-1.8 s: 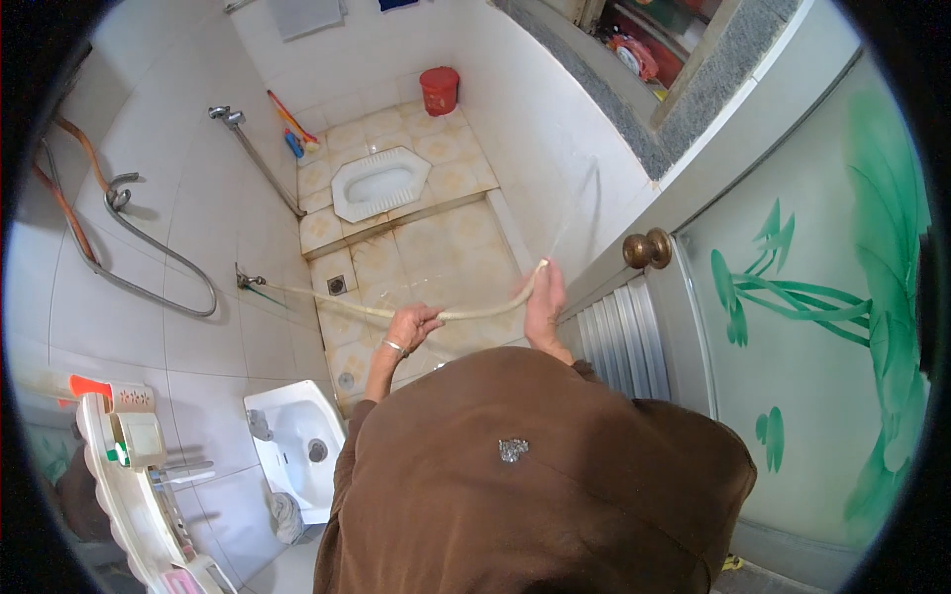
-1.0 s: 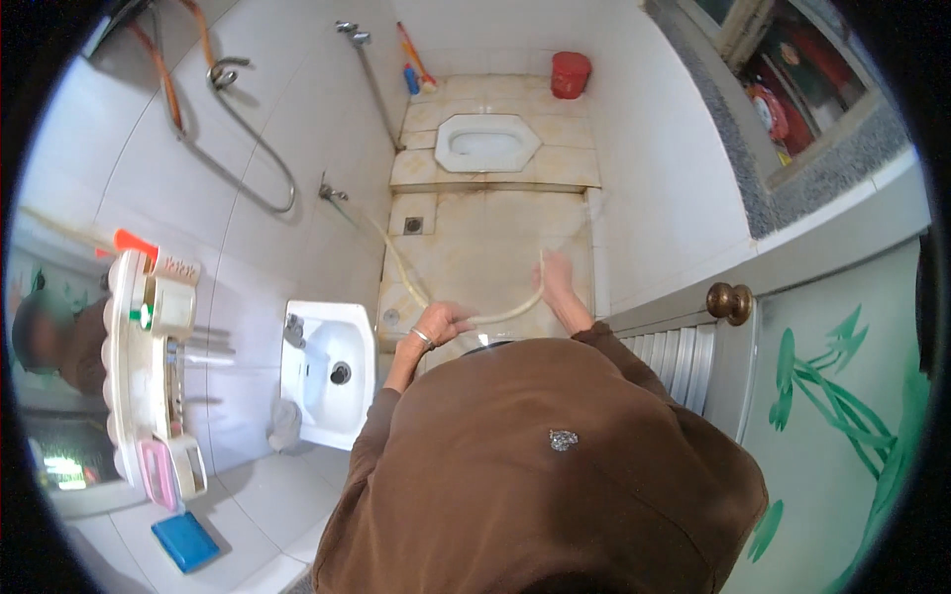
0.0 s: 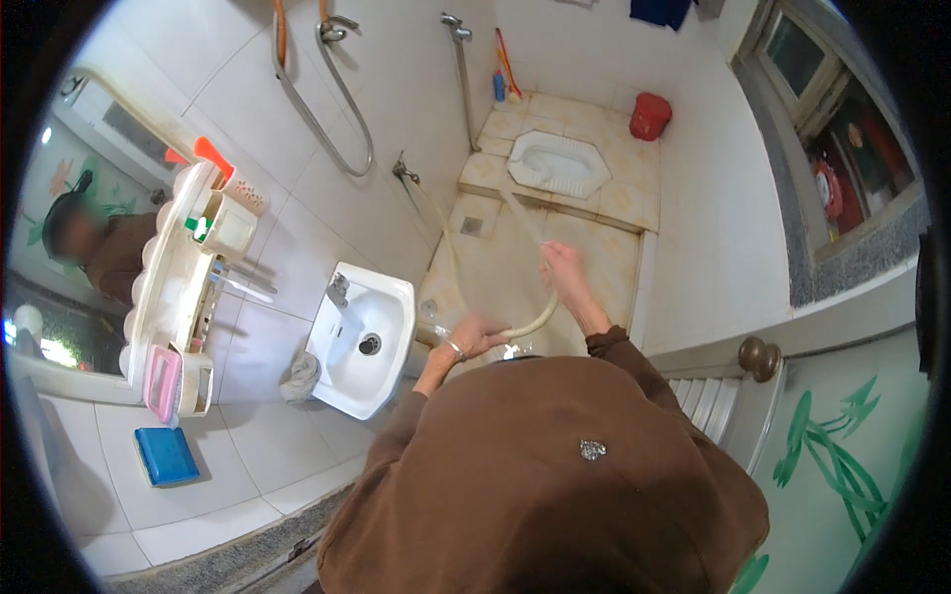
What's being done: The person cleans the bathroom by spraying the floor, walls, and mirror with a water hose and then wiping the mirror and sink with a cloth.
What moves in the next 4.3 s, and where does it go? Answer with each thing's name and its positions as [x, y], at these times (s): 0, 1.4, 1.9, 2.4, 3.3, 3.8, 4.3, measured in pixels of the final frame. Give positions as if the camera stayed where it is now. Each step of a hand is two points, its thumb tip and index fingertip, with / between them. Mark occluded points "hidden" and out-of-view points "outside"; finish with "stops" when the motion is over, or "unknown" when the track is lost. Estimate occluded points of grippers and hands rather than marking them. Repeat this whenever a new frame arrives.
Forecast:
cream water hose: [462, 301] [505, 224] [487, 262] [489, 259] [499, 147] [535, 213] [559, 173]
left hand: [506, 340]/[505, 328] [496, 250]/[497, 258] [491, 290]/[498, 285] [490, 284]/[497, 273] [509, 161]/[490, 140] [538, 227]/[534, 204] [561, 193]/[554, 168]
right hand: [545, 246]/[540, 251] [503, 129]/[497, 123] [460, 207]/[458, 196] [465, 196]/[463, 185] [492, 85]/[489, 81] [535, 161]/[531, 160] [563, 120]/[560, 117]

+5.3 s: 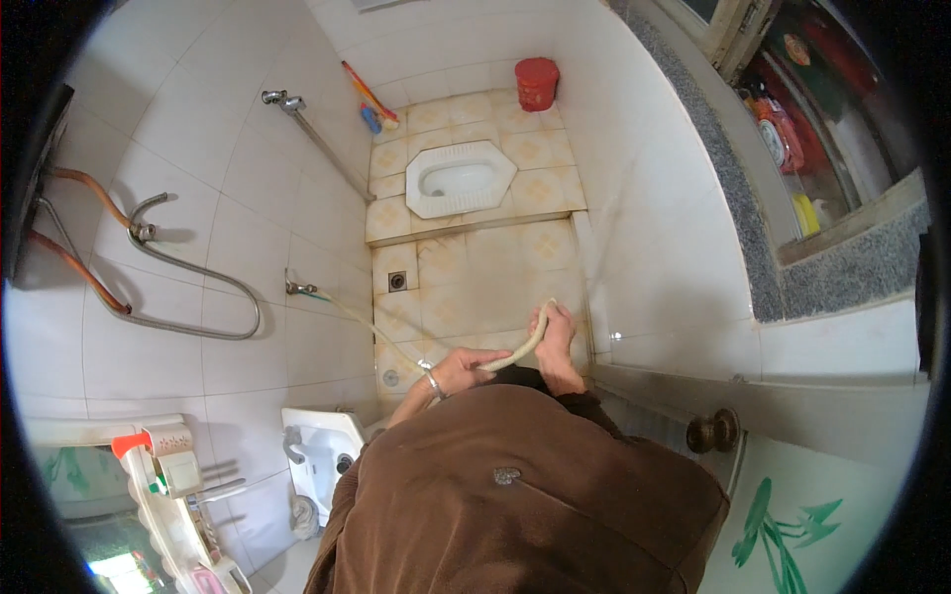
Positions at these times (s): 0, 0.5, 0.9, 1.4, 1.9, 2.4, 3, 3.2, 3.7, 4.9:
cream water hose: [498, 364] [485, 368] [459, 383] [404, 387] [398, 404] [385, 383] [383, 387] [352, 415] [363, 412] [305, 409]
left hand: [493, 374]/[509, 350] [489, 383]/[484, 370] [456, 404]/[457, 382] [424, 395]/[427, 389] [415, 407]/[425, 410] [415, 427]/[425, 425] [445, 413]/[443, 405] [393, 445]/[397, 436] [389, 461]/[390, 452] [253, 455]/[247, 443]
right hand: [550, 297]/[546, 296] [530, 291]/[531, 286] [406, 328]/[401, 327] [328, 379]/[317, 372] [329, 403]/[322, 399] [342, 455]/[333, 457] [384, 463]/[383, 463] [339, 495]/[332, 494] [355, 513]/[347, 515] [189, 493]/[174, 492]

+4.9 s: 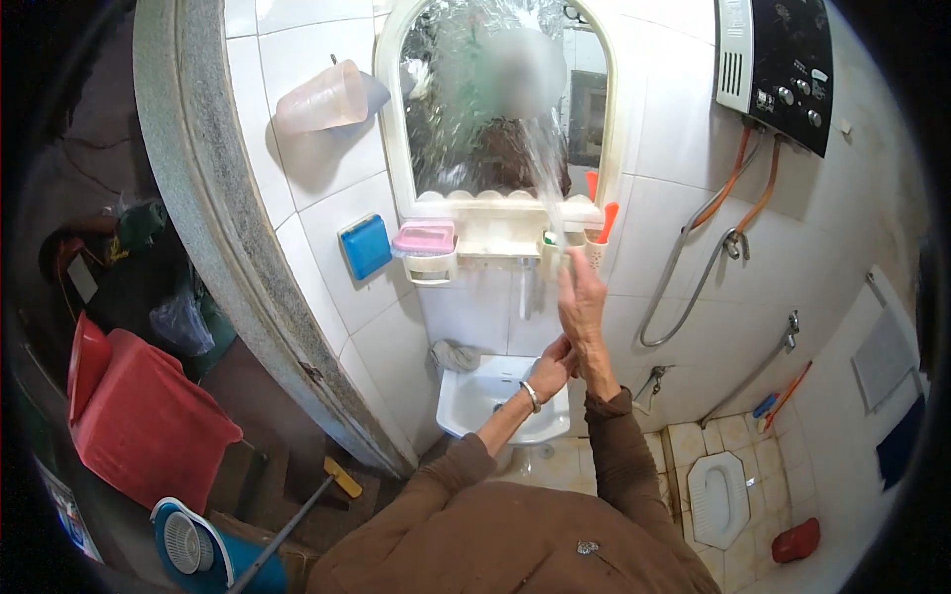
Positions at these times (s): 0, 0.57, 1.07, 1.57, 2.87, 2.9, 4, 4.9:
cream water hose: [639, 405] [625, 404] [630, 451] [593, 477] [635, 426] [641, 419] [620, 399] [639, 387]
left hand: [581, 341]/[586, 336] [630, 378]/[636, 353] [585, 497]/[587, 497] [586, 486]/[580, 493] [639, 419]/[640, 424] [648, 404]/[650, 409] [626, 363]/[628, 350] [639, 365]/[640, 344]
right hand: [568, 268]/[570, 252] [651, 301]/[652, 289] [577, 428]/[576, 419] [607, 428]/[608, 421] [662, 346]/[656, 347] [672, 326]/[666, 328] [622, 294]/[625, 280] [649, 293]/[651, 274]

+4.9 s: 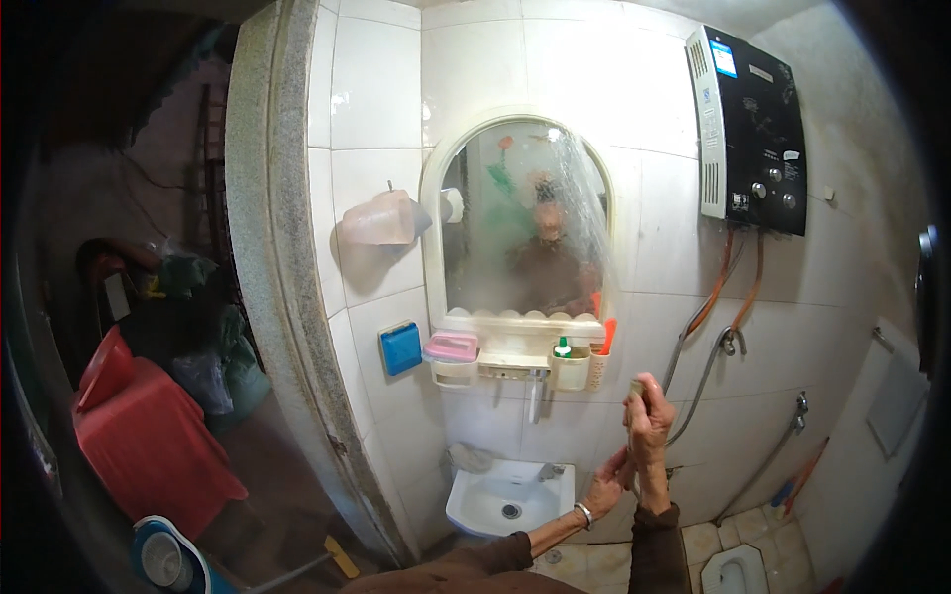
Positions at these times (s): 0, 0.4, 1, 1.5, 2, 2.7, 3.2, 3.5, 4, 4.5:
cream water hose: [630, 478] [599, 483] [628, 519] [680, 492] [654, 506] [642, 533] [719, 492] [622, 551] [587, 590] outside
left hand: [632, 460]/[634, 443] [601, 452]/[601, 434] [626, 529]/[634, 513] [684, 493]/[694, 474] [663, 504]/[672, 483] [646, 536]/[649, 528] [713, 508]/[727, 481] [625, 564]/[626, 564] [589, 588]/[613, 575] outside
right hand: [635, 393]/[637, 376] [595, 390]/[596, 376] [662, 464]/[664, 456] [715, 454]/[716, 445] [698, 430]/[701, 424] [696, 475]/[703, 468] [771, 440]/[772, 434] [694, 502]/[697, 496] [671, 570]/[670, 568] outside

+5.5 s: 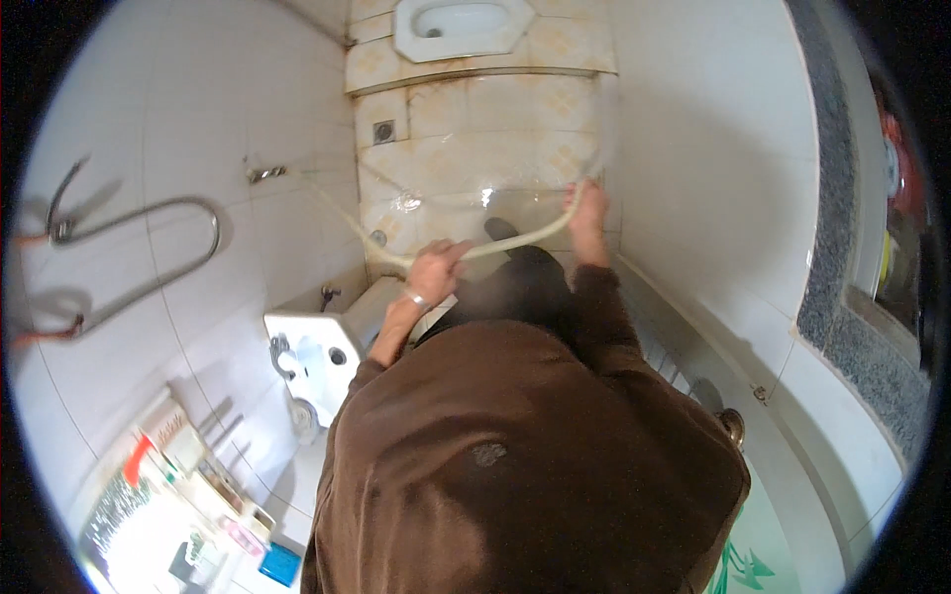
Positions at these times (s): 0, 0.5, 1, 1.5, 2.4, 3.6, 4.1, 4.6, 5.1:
cream water hose: [475, 251] [481, 154] [425, 186] [357, 211] stops
gray cleaning cloth: [303, 420] [303, 420] [303, 420] [303, 420] [303, 420] [279, 369] [349, 430] [346, 415] [313, 408]
left hand: [468, 265]/[469, 240] [384, 318]/[367, 309] [363, 299]/[331, 319] [358, 305]/[334, 333] [352, 284]/[331, 321] [302, 349]/[283, 354] [356, 427]/[353, 424] [367, 404]/[357, 406] [325, 393]/[314, 399]
right hand: [585, 175]/[576, 174] [556, 110]/[554, 110] [375, 80]/[376, 73] [278, 163]/[265, 157] [314, 163]/[300, 144] [585, 202]/[581, 190] [640, 192]/[632, 178] [546, 185]/[538, 175] [504, 236]/[492, 223]

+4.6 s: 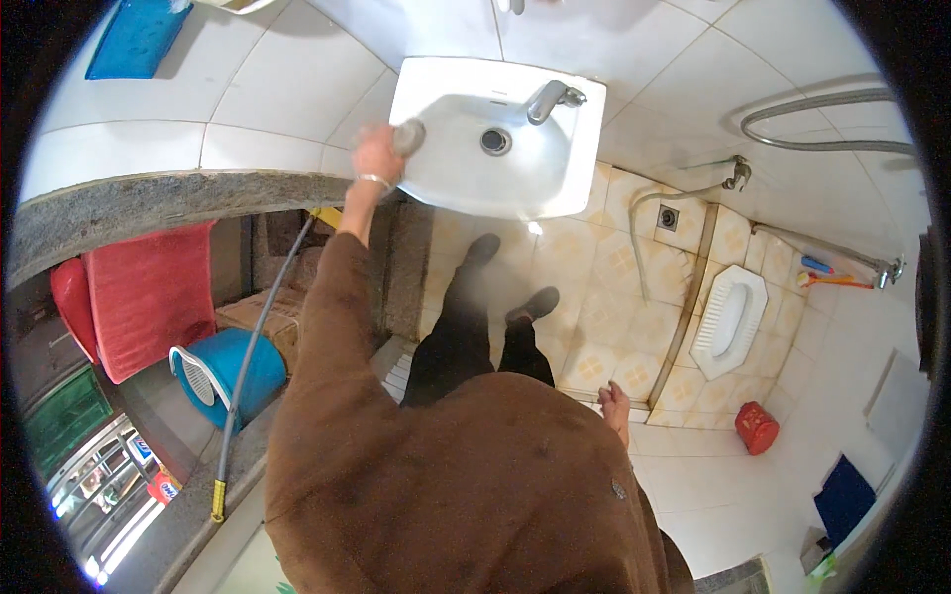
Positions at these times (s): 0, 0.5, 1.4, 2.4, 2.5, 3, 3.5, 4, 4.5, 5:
gray cleaning cloth: [403, 138] [417, 80] [600, 242] [437, 310] [370, 306] [470, 132] [481, 191] [488, 234] [549, 268] [359, 116]
left hand: [400, 152]/[396, 134] [421, 87]/[414, 68] [597, 257]/[598, 219] [367, 151]/[466, 63] [370, 144]/[437, 79] [527, 89]/[524, 68] [528, 132]/[529, 122] [472, 193]/[486, 177] [513, 214]/[529, 191] [316, 70]/[345, 44]
right hand: [601, 390]/[608, 379] [584, 368]/[592, 352] [616, 326]/[624, 311] [555, 266]/[485, 215] [524, 288]/[477, 202] [474, 155]/[480, 134] [481, 168]/[491, 163] [522, 244]/[509, 228] [607, 249]/[604, 224] [643, 174]/[629, 107]

